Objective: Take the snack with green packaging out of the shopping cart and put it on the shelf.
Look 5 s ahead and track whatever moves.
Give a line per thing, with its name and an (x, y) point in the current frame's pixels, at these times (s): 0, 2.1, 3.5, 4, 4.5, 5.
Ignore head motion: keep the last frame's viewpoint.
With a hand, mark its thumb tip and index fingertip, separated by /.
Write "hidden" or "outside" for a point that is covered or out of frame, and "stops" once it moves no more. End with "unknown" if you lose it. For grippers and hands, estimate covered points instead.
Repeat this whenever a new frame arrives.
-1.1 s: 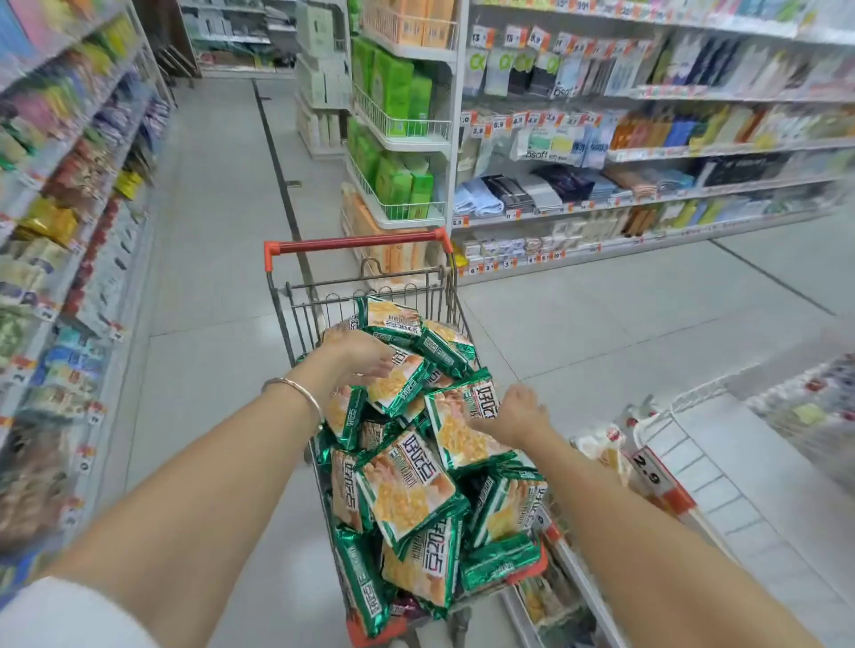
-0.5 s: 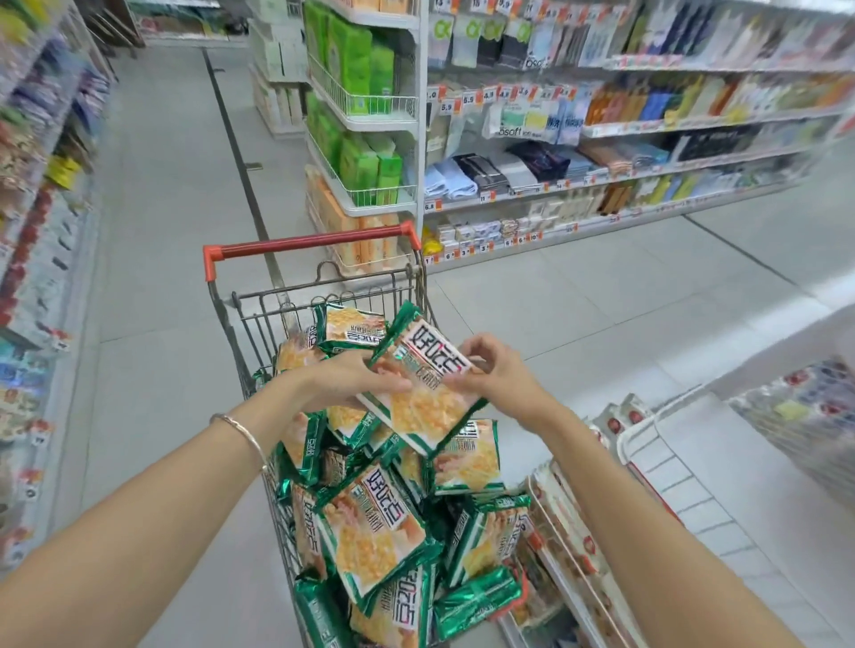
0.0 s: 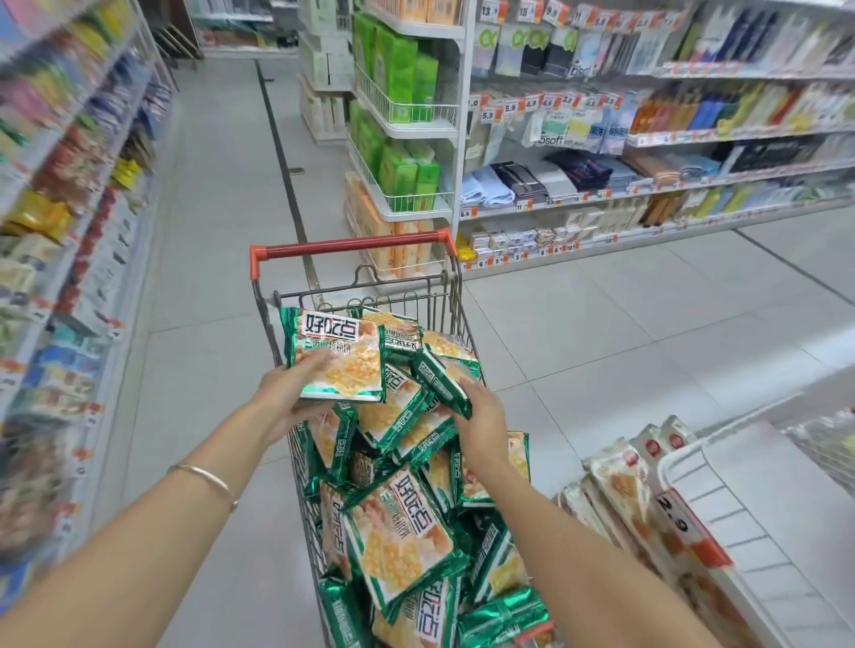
green biscuit packet: (337, 355) outside outside stops
green biscuit packet: (441, 381) outside (814, 463) (821, 449) stops
left hand: (333, 354)/(328, 372) (805, 479)/(823, 435) (770, 425)/(769, 377) (587, 404)/(575, 362) (477, 460)/(456, 419) (497, 472)/(480, 433)
right hand: (453, 418)/(460, 379) (832, 518)/outside (821, 470)/outside (635, 460)/(671, 420) (522, 544)/(495, 489) (508, 469)/(502, 415)

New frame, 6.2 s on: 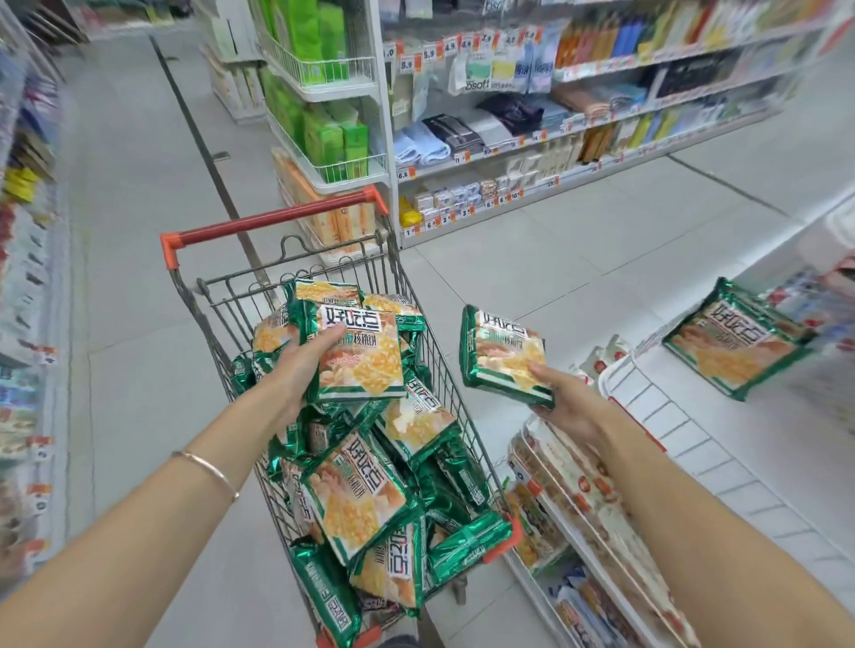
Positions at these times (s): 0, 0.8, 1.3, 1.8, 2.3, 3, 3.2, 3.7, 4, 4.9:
green biscuit packet: (354, 354) (672, 306) (739, 346) stops
green biscuit packet: (505, 354) (731, 342) (703, 393) (697, 386) (699, 374) stops
green biscuit packet: (354, 494) (354, 494) (354, 494) (354, 494) (354, 494) (354, 494) (357, 491) (341, 409) (245, 402) (436, 309)
green biscuit packet: hidden hidden hidden hidden hidden (333, 359) (333, 359) (333, 359) (333, 370) (489, 323)
left hand: (348, 318)/(313, 326) (711, 329)/(709, 291) (708, 383)/(728, 296) (684, 373)/(744, 312) (616, 324)/(616, 274) (352, 407)/(332, 369) (317, 434)/(301, 403) (316, 400)/(310, 408) (217, 380)/(219, 390) (468, 280)/(433, 273)
right hand: (524, 369)/(515, 377) (738, 369)/(738, 350) (703, 399)/(731, 375) (699, 390)/(777, 338) (718, 375)/(770, 348) (396, 453)/(414, 450) (362, 497)/(393, 495) (365, 346)/(364, 354) (332, 361)/(372, 354) (502, 333)/(508, 318)

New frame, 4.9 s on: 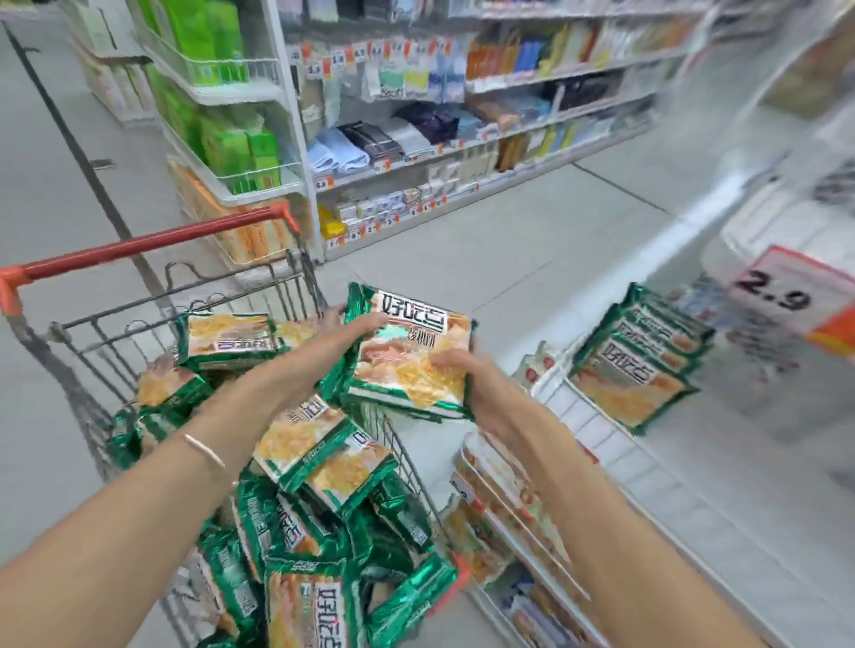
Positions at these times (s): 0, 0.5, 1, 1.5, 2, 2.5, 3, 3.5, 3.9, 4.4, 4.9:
green biscuit packet: (350, 345) (685, 344) (641, 382) stops
green biscuit packet: (412, 354) (654, 381) (613, 415) stops
green biscuit packet: (314, 608) hidden hidden hidden hidden hidden (315, 617) (303, 558) (186, 532) (192, 429) (441, 358)
green biscuit packet: (301, 441) (301, 441) (301, 441) (301, 441) (301, 441) (301, 441) (301, 441) (301, 441) (289, 427) (311, 391) (500, 374)
left hand: (383, 310)/(346, 300) (653, 368)/(651, 296) (626, 409)/(637, 329) (647, 348)/(631, 312) (618, 401)/(629, 336) (518, 356)/(510, 301) (283, 454)/(257, 407) (278, 580)/(235, 496) (176, 554)/(172, 546) (190, 430)/(178, 425) (475, 308)/(493, 364)
right hand: (426, 366)/(433, 344) (662, 408)/(729, 361) (686, 388)/(686, 390) (660, 363)/(693, 348) (622, 415)/(659, 369) (590, 389)/(618, 349) (307, 555)/(343, 516) (266, 554)/(282, 475) (309, 424)/(359, 395) (333, 381)/(331, 383) (521, 366)/(543, 351)

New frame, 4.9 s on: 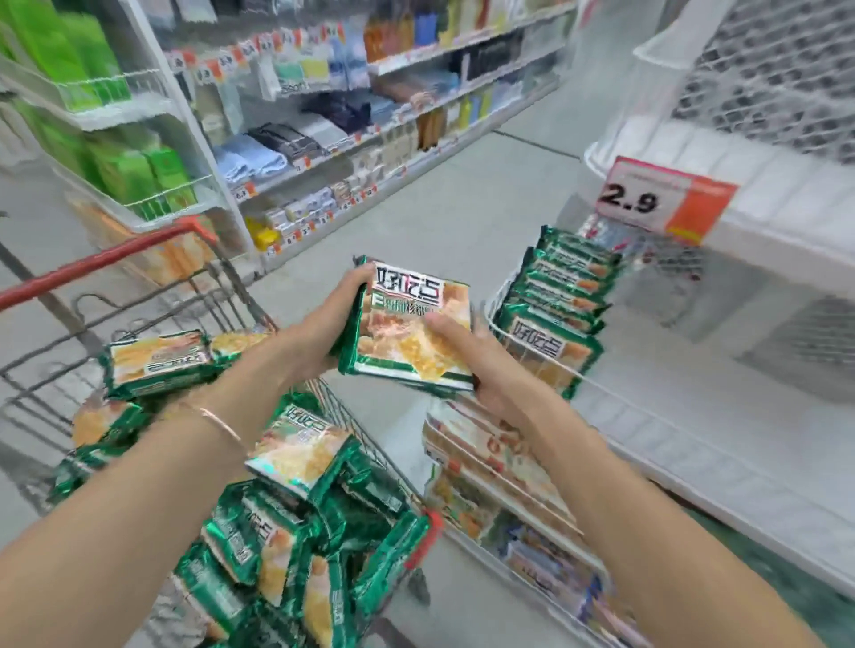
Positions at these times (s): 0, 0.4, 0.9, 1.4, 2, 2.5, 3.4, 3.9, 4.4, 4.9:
green biscuit packet: (355, 325) (722, 271) (695, 320) (656, 279) stops
green biscuit packet: (414, 327) (712, 334) (670, 357) (635, 312) (648, 304) stops
green biscuit packet: hidden hidden hidden hidden hidden hidden (205, 537) (182, 470) (92, 506) (100, 466)
green biscuit packet: (301, 452) (301, 452) (301, 452) (301, 452) (301, 452) (301, 452) (301, 452) (301, 452) (280, 446) (268, 417)
left hand: (379, 271)/(405, 320) (703, 348)/(666, 280) (656, 365)/(653, 291) (604, 323)/(639, 258) (629, 280)/(619, 238) (437, 403)/(407, 363) (65, 545)/(61, 520) (198, 479)/(187, 463) (96, 483)/(107, 484) (61, 424)/(59, 458)
right hand: (432, 316)/(458, 302) (715, 340)/(781, 288) (672, 372)/(724, 324) (643, 332)/(674, 310) (683, 342)/(709, 325) (517, 391)/(524, 359) (189, 517)/(221, 470) (228, 389)/(239, 381) (288, 463)/(341, 438) (315, 421)/(333, 384)

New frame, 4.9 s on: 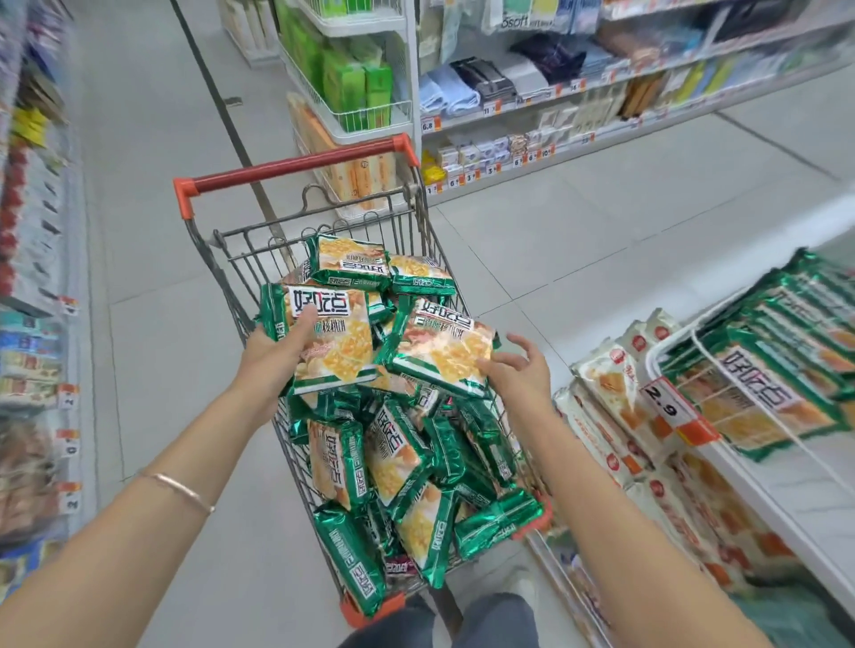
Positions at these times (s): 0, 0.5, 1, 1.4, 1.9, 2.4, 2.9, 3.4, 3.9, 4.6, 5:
green biscuit packet: (321, 337) (514, 368) outside outside outside stops
green biscuit packet: (441, 347) (550, 323) outside outside outside outside stops
green biscuit packet: (398, 454) (398, 454) (398, 454) (398, 454) (398, 454) (398, 454) (398, 454) (388, 450) (388, 399) (323, 362) (365, 362)
green biscuit packet: hidden hidden hidden hidden hidden hidden (431, 397) (431, 397) (448, 397) (476, 397) (453, 357)
left hand: (310, 292)/(282, 316) (529, 272)/(499, 294) outside outside (819, 380)/outside (740, 342)/(738, 293) (432, 384)/(416, 353) (330, 405)/(339, 389) (387, 397)/(361, 372) (334, 356)/(318, 346) (353, 303)/(358, 334)
right hand: (477, 367)/(501, 340) (573, 333)/(590, 310) outside outside (852, 447)/outside outside (482, 436)/(493, 398) (400, 452)/(415, 424) (460, 359)/(441, 365) (513, 405)/(498, 413) (497, 338)/(487, 351)

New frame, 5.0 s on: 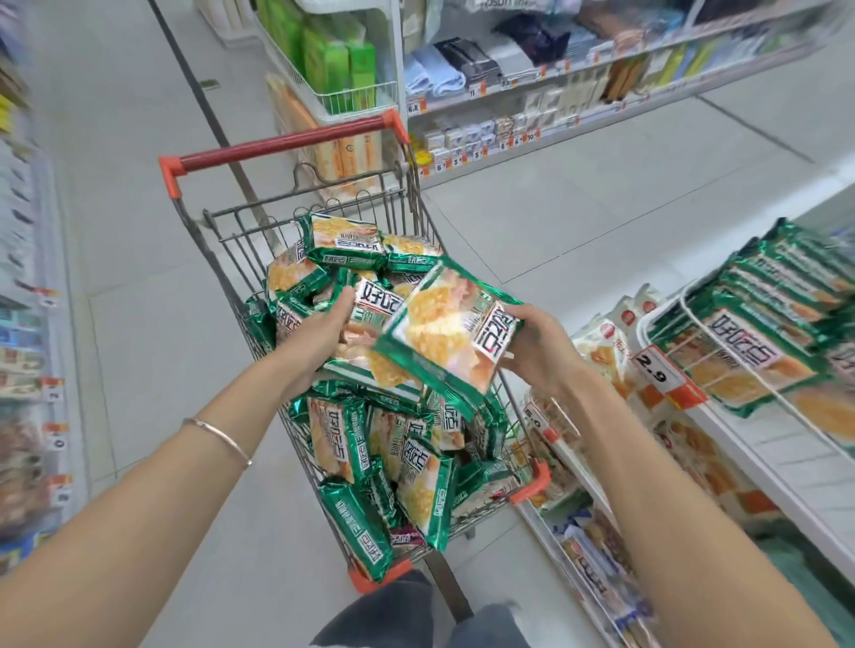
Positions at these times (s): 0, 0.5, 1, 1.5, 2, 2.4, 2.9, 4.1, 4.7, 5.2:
green biscuit packet: (367, 334) (414, 409) (605, 275) outside outside (841, 397) (841, 397) (841, 397) hidden hidden
green biscuit packet: (452, 331) (445, 370) (665, 305) outside (843, 450) (824, 438) (819, 430) (850, 445) hidden hidden
green biscuit packet: (425, 490) (425, 490) (425, 490) (425, 490) (425, 490) (425, 490) (425, 490) (425, 490) (426, 472) (262, 350)
left hand: (355, 273)/(358, 309) (427, 335)/(418, 358) (667, 293)/(626, 275) outside outside outside (725, 342)/(782, 305) (451, 343)/(433, 333) (368, 383)/(360, 388) (238, 331)/(258, 346)
right hand: (497, 308)/(486, 322) (416, 291)/(429, 312) (677, 332)/(655, 330) outside outside outside outside (566, 381)/(554, 360) (427, 453)/(427, 431) (367, 311)/(360, 316)

